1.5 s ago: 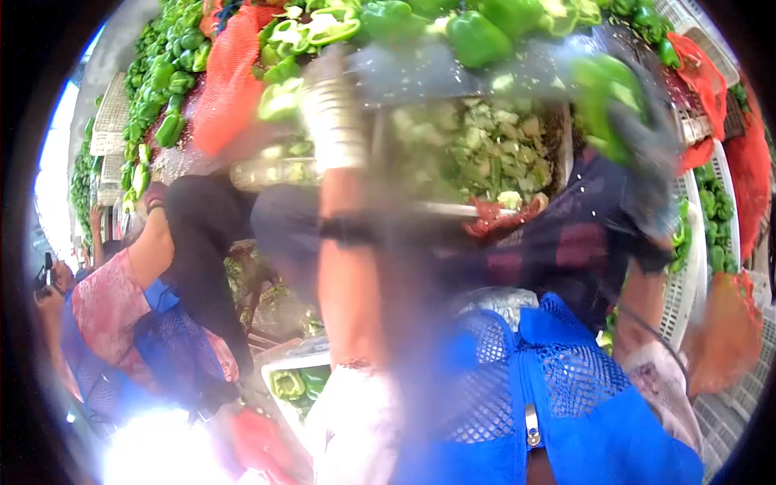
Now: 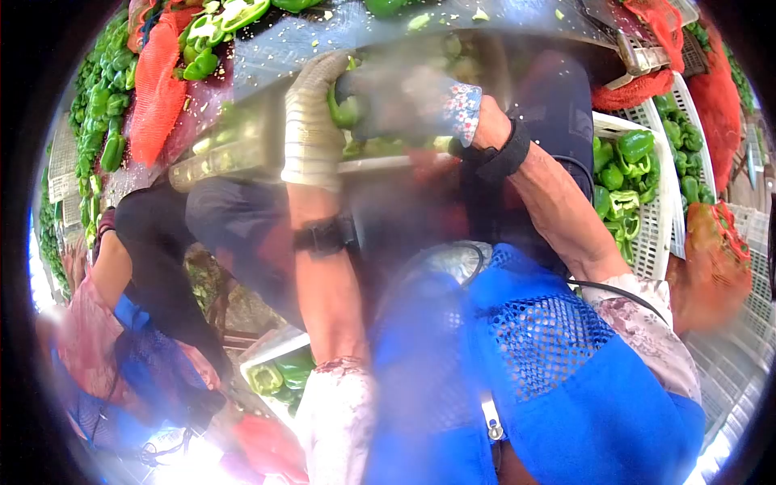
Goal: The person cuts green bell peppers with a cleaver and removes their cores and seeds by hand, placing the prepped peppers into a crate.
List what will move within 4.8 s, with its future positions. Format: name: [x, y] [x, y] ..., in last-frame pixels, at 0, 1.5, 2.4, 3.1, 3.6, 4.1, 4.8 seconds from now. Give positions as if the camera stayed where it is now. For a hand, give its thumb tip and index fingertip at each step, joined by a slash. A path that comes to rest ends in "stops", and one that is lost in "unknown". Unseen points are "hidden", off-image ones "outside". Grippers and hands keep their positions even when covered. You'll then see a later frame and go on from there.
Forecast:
green bell pepper half: hidden hidden outside [347, 30] [358, 63] [349, 65] [324, 51]
left hand: [328, 59]/[347, 54] [293, 85]/[324, 67] outside [298, 29]/[345, 11] [317, 45]/[351, 28] [308, 48]/[344, 27] [353, 40]/[335, 24]
right hand: [360, 131]/[345, 96] [397, 53]/[401, 34] [644, 120]/[661, 89] [360, 47]/[354, 16] [377, 67]/[373, 42] [356, 88]/[357, 73] [411, 70]/[421, 53]

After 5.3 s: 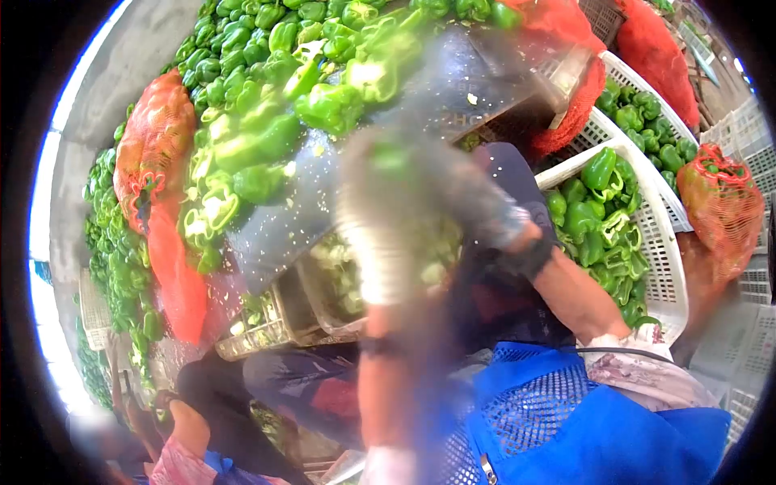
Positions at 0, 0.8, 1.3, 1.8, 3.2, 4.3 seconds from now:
cleaver with wooden handle: [498, 56] [498, 56] [498, 56] [496, 57] [477, 80] [477, 80]
green bell pepper: [330, 108] [344, 141] [328, 206] [313, 179] [299, 234] [335, 272]
left hand: [362, 165]/[350, 144] [329, 131]/[329, 124] [297, 197]/[312, 184] [279, 168]/[283, 165] [300, 240]/[273, 210] [318, 263]/[325, 239]
right hand: [427, 160]/[409, 150] [346, 159]/[339, 110] [306, 214]/[310, 178] [480, 61]/[482, 49] [340, 173]/[340, 141] [355, 294]/[340, 271]

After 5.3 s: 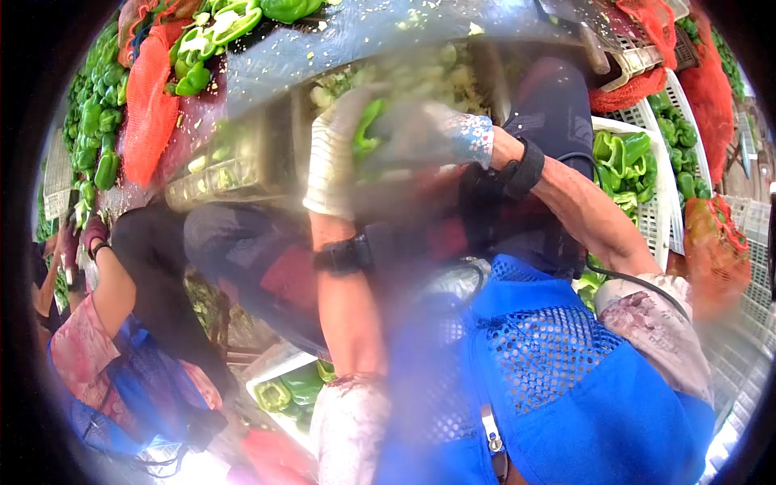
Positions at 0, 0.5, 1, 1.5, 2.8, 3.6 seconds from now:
green bell pepper: [369, 129] [339, 132] [297, 130] [448, 125] [457, 126] [423, 107]
green bell pepper half: hidden [421, 137] [429, 123] [503, 61] hidden hidden
left hand: [369, 94]/[387, 87] [295, 105]/[328, 90] [283, 87]/[285, 79] [396, 46]/[394, 23] [469, 139]/[469, 114] [392, 84]/[409, 69]
right hand: [379, 168]/[379, 149] [369, 96]/[373, 76] [408, 46]/[414, 43] [511, 28]/[469, 33] [633, 152]/[643, 144] [613, 183]/[615, 168]

